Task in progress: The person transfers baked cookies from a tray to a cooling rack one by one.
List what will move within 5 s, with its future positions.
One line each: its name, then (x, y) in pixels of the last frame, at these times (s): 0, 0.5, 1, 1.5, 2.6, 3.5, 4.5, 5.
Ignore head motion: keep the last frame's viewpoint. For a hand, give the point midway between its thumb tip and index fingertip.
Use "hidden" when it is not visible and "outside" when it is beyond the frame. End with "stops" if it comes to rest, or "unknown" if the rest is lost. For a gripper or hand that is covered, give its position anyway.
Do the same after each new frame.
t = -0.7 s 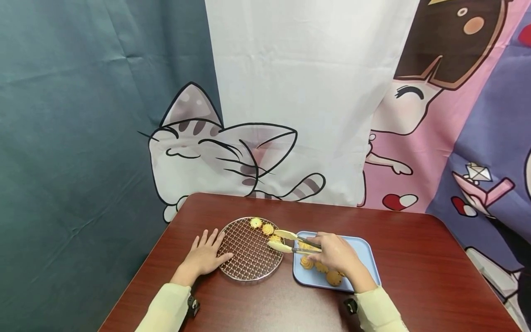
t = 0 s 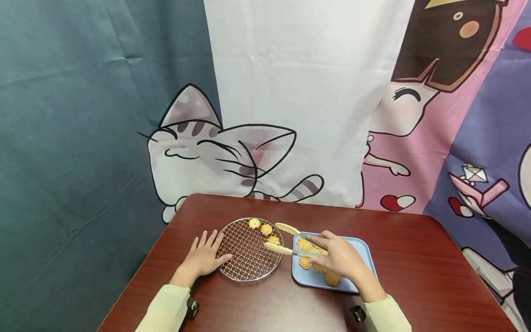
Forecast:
tongs with cream tips: (300, 244) (319, 249) (335, 254) (351, 264) (379, 284) (380, 286) (382, 284) (374, 279)
pale yellow cookie with dark dot: (342, 271) (342, 271) (342, 271) (342, 271) (342, 271) (342, 271) (345, 265) (339, 261)
right hand: (309, 251) (330, 257) (346, 265) (361, 276) (387, 298) (388, 297) (390, 297) (382, 292)

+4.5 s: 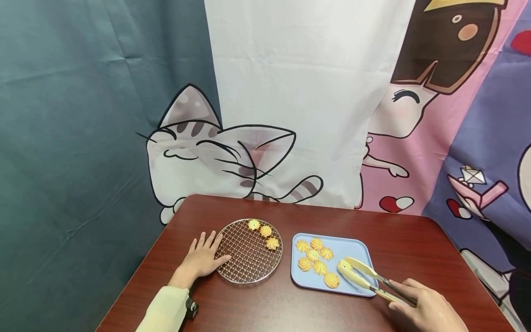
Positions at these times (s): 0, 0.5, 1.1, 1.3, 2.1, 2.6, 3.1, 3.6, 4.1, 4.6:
tongs with cream tips: (381, 286) (373, 280) (361, 273) (356, 270) (334, 259) (321, 253) (310, 250) (297, 245) (282, 239) (272, 236)
pale yellow cookie with dark dot: (344, 267) (338, 262) (327, 255) (323, 253) (302, 246) (291, 242) (282, 240) (270, 238) (255, 231) (247, 228)
right hand: (389, 299) (381, 293) (370, 283) (364, 280) (340, 267) (328, 262) (318, 257) (304, 250) (288, 244) (277, 240)

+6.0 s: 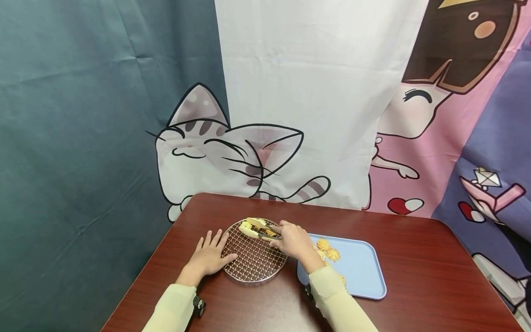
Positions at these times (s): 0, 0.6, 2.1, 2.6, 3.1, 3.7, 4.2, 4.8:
tongs with cream tips: (266, 231) (266, 231) (307, 243) (325, 253) (341, 261) (359, 270) (366, 271) (366, 272)
right hand: (269, 236) (270, 235) (313, 250) (333, 263) (350, 271) (369, 281) (373, 281) (374, 283)

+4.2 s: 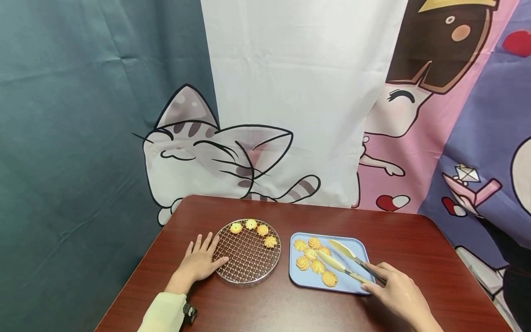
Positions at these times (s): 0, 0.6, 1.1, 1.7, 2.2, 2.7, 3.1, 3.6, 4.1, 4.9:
tongs with cream tips: (355, 267) (355, 268) (355, 268) (354, 268) (353, 267) (345, 263) (340, 261) (327, 255) (315, 251) (297, 248)
orange-golden swirl cookie: (324, 252) (324, 252) (324, 252) (326, 251) (323, 248) (316, 245) (310, 243) (298, 240) (286, 238) (270, 237)
right hand: (362, 277) (363, 279) (363, 279) (363, 279) (361, 277) (354, 273) (347, 270) (335, 264) (321, 259) (304, 254)

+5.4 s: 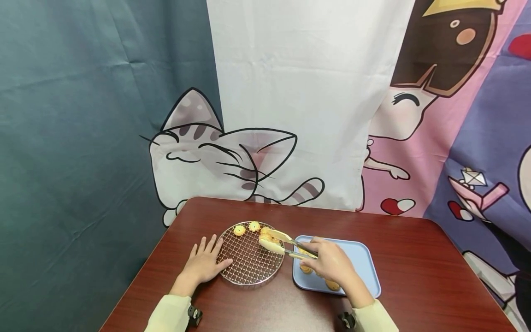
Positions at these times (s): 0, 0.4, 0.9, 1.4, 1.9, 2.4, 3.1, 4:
tongs with cream tips: (293, 248) (284, 246) (277, 244) (274, 244) (271, 244) (272, 244) (273, 244) (303, 248)
orange-golden swirl cookie: (265, 238) (259, 237) (253, 237) stops
right hand: (300, 254) (291, 252) (283, 249) (279, 249) (276, 250) (275, 250) (279, 249) (311, 255)

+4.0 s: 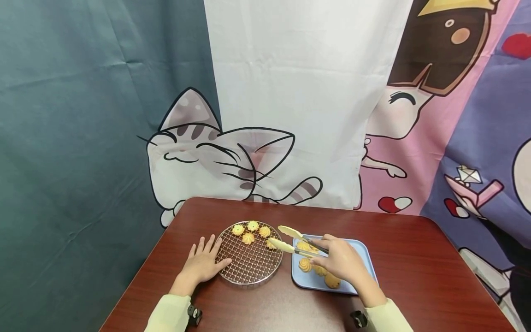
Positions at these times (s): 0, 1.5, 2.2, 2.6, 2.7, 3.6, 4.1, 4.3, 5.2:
tongs with cream tips: (302, 246) (346, 269) (360, 282) (369, 290) stops
right hand: (310, 253) (356, 281) (370, 294) (379, 302) (380, 304) (379, 300) stops

